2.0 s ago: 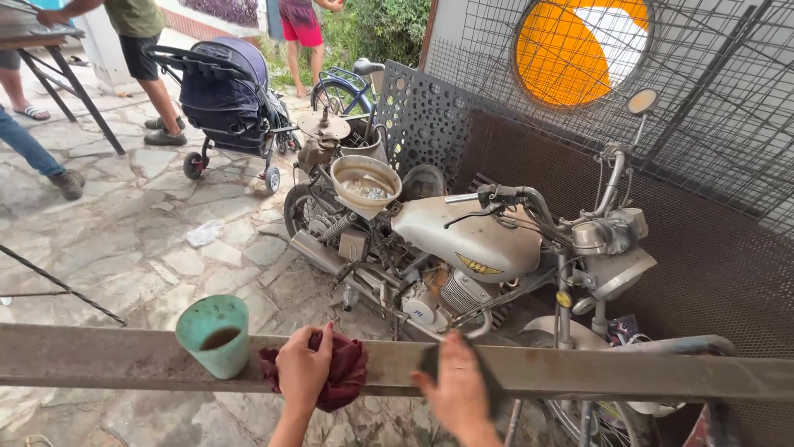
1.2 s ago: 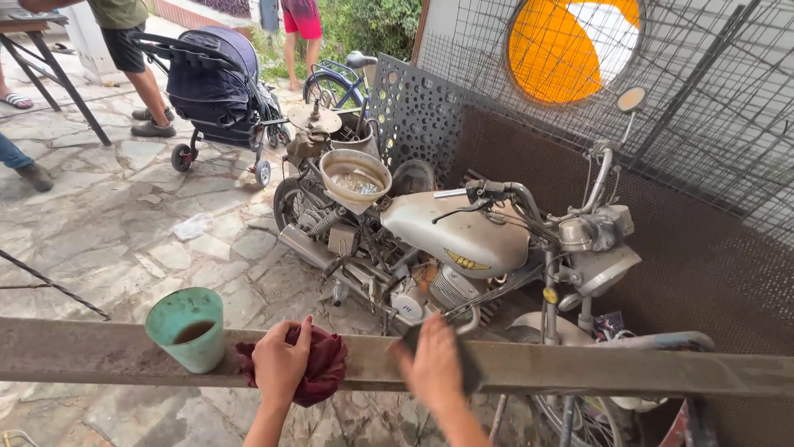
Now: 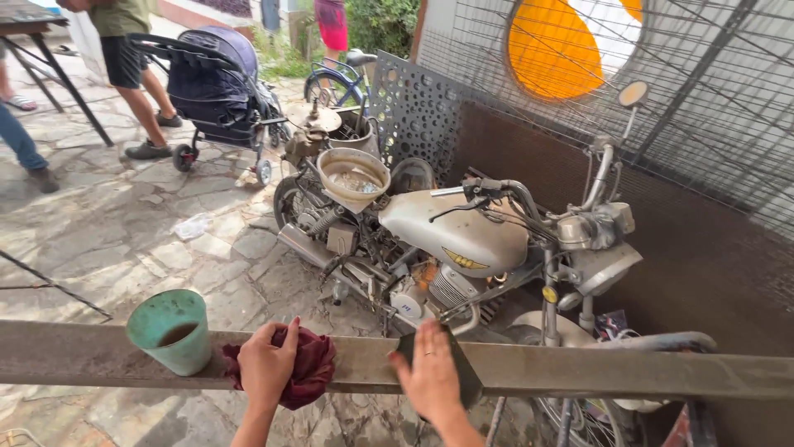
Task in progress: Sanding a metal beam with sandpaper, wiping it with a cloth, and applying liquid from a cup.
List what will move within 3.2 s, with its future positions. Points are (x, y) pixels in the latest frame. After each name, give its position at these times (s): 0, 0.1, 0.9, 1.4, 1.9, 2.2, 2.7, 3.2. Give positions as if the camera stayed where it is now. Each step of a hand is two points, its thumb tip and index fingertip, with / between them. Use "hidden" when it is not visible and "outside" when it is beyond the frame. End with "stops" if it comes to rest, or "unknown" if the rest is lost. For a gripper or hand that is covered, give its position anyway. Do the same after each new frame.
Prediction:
dark sandpaper sheet: (442, 366) (437, 366) (558, 361) (570, 356) (589, 357) (628, 387) (589, 379) (528, 358)
maroon cloth: (293, 365) (289, 367) (286, 367) (273, 368) (276, 366) (274, 367) (281, 371) (284, 372)
left hand: (296, 322)/(291, 335) (295, 323)/(290, 336) (287, 322)/(279, 334) (279, 321)/(268, 333) (271, 319)/(260, 336) (266, 322)/(256, 337) (281, 323)/(272, 334) (285, 327)/(277, 339)
right hand: (395, 350)/(428, 320) (384, 360)/(417, 324) (512, 336)/(537, 325) (524, 336)/(565, 322) (555, 332)/(587, 328) (581, 358)/(628, 345) (533, 353)/(572, 339) (463, 353)/(495, 321)

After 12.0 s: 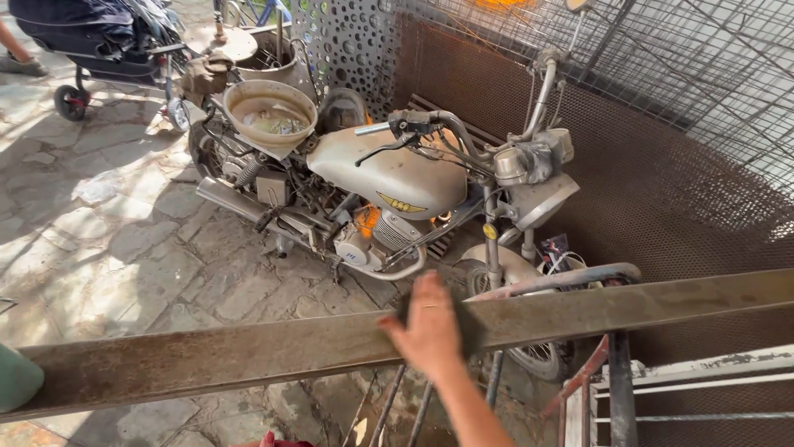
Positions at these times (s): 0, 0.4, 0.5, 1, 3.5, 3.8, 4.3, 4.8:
dark sandpaper sheet: (440, 323) (364, 366) (368, 369) (368, 369) outside (223, 377) (288, 370) (288, 370)
maroon cloth: hidden (328, 429) (369, 427) (692, 348) (507, 333) (516, 333) (504, 324) (462, 336)
right hand: (370, 327)/(419, 281) (384, 430)/(356, 347) (401, 420)/(365, 379) (719, 353)/(737, 324) (462, 315)/(500, 295) (460, 320)/(492, 298) (457, 319)/(489, 299) (465, 353)/(479, 316)

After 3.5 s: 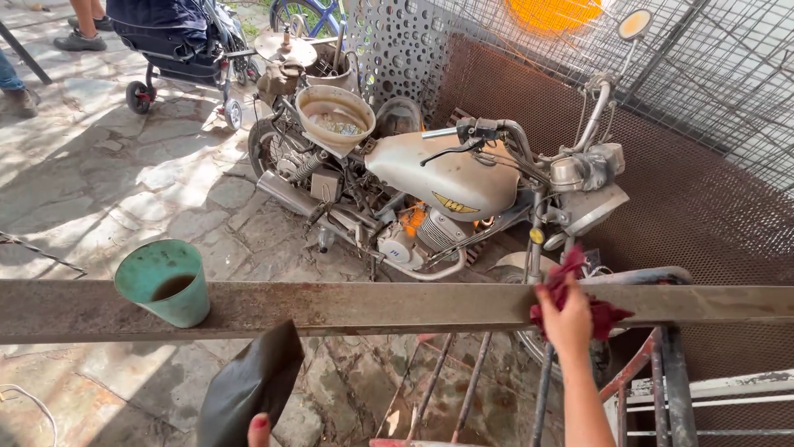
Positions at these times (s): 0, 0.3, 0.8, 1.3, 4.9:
dark sandpaper sheet: (253, 385) (364, 305) (395, 316) (395, 316) (154, 282)
maroon cloth: (577, 304) (581, 309) (569, 301) (554, 292) outside
left hand: (267, 406)/(290, 359) (364, 330)/(365, 285) (399, 372)/(378, 309) (449, 401)/(422, 344) (35, 409)/outside
right hand: (538, 286)/(568, 274) (530, 294)/(556, 279) (525, 295)/(554, 279) (560, 304)/(567, 278) (140, 281)/(173, 280)

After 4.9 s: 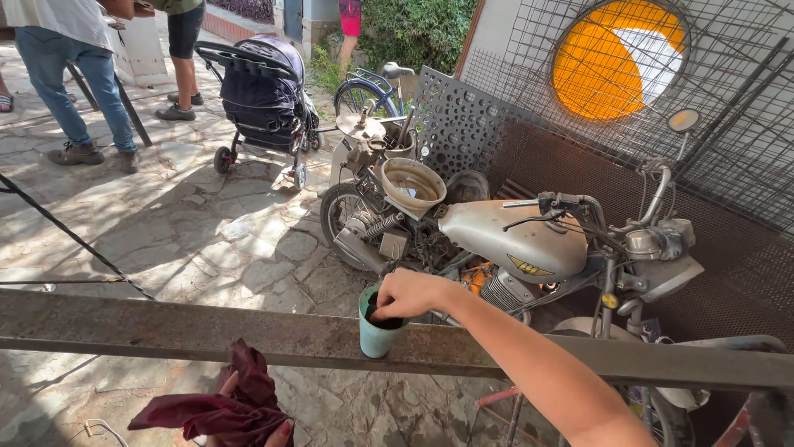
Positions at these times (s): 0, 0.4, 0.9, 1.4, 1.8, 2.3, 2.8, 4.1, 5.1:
dark sandpaper sheet: (383, 315) (443, 247) (579, 316) (553, 347) (587, 336) (557, 336) (564, 356) (563, 362) (590, 351)
maroon cloth: (230, 407) (255, 304) (285, 289) (278, 296) (283, 295) (280, 296) (277, 295) stops
left hand: (292, 416)/(239, 372) (312, 325)/(256, 294) (312, 314)/(279, 295) (301, 310)/(271, 293) (304, 307)/(289, 294) (301, 306)/(284, 292) (303, 314)/(267, 304) stops
right hand: (373, 314)/(396, 314) (471, 237)/(471, 242) (570, 336)/(567, 329) (517, 332)/(534, 312) (549, 316)/(574, 305) (526, 320)/(543, 305) (529, 340)/(547, 317) (526, 341)/(562, 329) (540, 324)/(579, 322)

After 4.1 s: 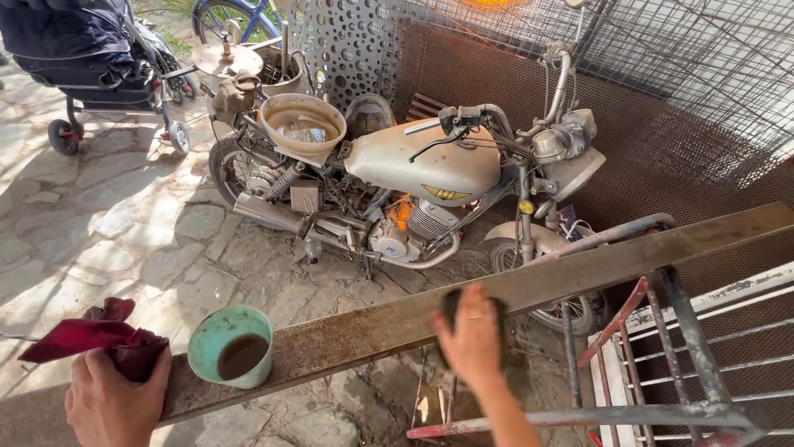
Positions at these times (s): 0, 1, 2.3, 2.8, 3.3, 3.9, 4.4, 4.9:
dark sandpaper sheet: (473, 328) (500, 305) (389, 326) (394, 348) (417, 318) (377, 343) (417, 321) (389, 322)
maroon cloth: (109, 339) (112, 339) (118, 340) (122, 334) stops
left hand: (166, 348)/(105, 355) (167, 349)/(109, 358) (173, 350)/(114, 348) stops
right hand: (435, 308)/(472, 281) (448, 284)/(490, 266) (327, 344)/(371, 286) (342, 354)/(382, 296) (354, 317)/(398, 275) (321, 352)/(362, 295) (352, 320)/(394, 277) (330, 334)/(373, 284)

